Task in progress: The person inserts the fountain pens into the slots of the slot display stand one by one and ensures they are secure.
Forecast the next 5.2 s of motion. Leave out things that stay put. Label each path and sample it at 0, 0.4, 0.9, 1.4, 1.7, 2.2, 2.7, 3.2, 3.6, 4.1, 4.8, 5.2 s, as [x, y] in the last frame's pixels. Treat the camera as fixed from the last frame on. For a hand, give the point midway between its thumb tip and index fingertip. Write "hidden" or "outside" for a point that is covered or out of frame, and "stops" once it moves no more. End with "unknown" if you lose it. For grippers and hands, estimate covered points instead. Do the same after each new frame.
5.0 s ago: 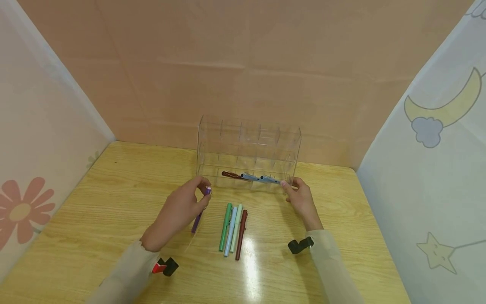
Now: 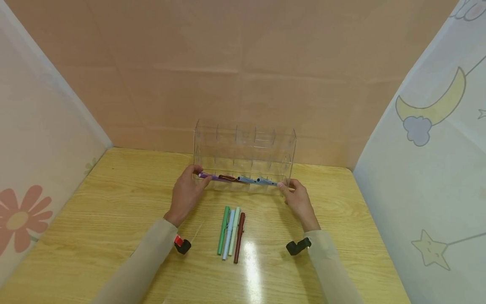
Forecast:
green fountain pen: [223, 231] [223, 231] [223, 231] [223, 231] [223, 231] [223, 231] [224, 231] [222, 231] [219, 232] [208, 237] [205, 230] [206, 222]
left hand: [208, 175] [202, 175] [195, 187] [207, 196] [217, 206] [226, 211] [231, 214] [229, 216] [226, 214] [222, 220] [225, 215] [224, 207]

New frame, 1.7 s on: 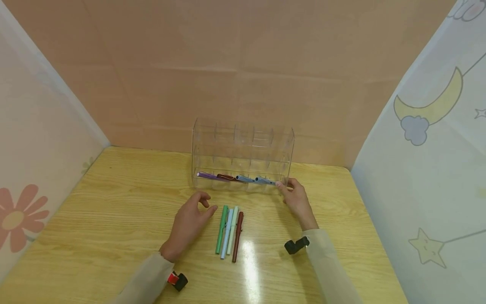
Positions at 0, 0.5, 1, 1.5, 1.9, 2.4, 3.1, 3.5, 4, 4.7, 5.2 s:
green fountain pen: [222, 230] [222, 230] [222, 230] [220, 230] [217, 231] [207, 236] [203, 229] [205, 221] [207, 207] [187, 170] [180, 160]
left hand: [215, 205] [224, 211] [229, 213] [228, 215] [224, 214] [221, 220] [223, 214] [223, 207] [213, 191] [183, 157] [173, 147]

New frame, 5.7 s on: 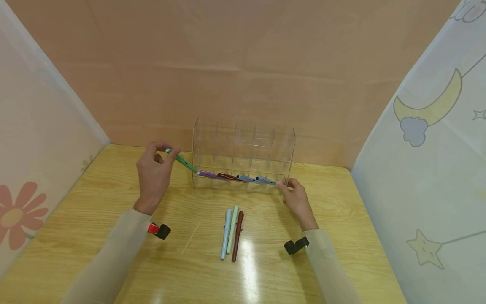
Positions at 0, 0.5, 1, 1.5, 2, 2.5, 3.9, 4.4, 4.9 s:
green fountain pen: [182, 161] [187, 168] [191, 172] [195, 174] stops
left hand: [176, 149] [182, 158] [187, 167] [190, 172] [190, 171] [192, 171] [191, 175] [215, 193] [229, 210]

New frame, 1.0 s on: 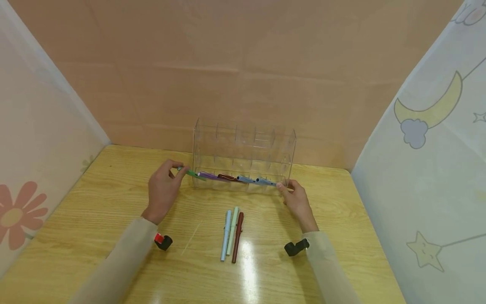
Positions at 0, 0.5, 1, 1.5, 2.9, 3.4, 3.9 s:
left hand: [187, 168] [190, 173] [190, 172] [192, 172] [192, 176] [215, 194] [229, 211]

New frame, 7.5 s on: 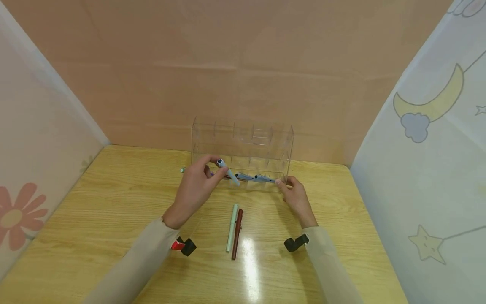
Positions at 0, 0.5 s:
light blue fountain pen: [229, 172] [241, 152]
left hand: [228, 168] [241, 149]

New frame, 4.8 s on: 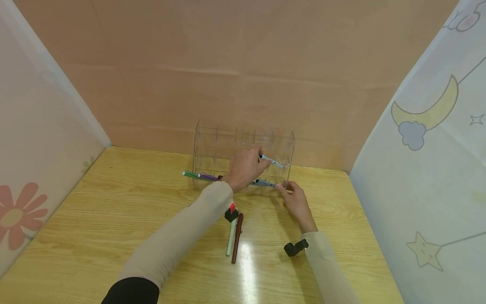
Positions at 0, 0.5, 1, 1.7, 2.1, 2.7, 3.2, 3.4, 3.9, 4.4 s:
pale mint fountain pen: [232, 232] [232, 232] [232, 232] [232, 232] [232, 232] [232, 232] [232, 232] [232, 232] [232, 232] [221, 234]
left hand: [271, 160] [270, 160] [270, 159] [268, 155] [262, 158] [248, 190] [238, 211] [236, 214] [239, 215] [233, 219]

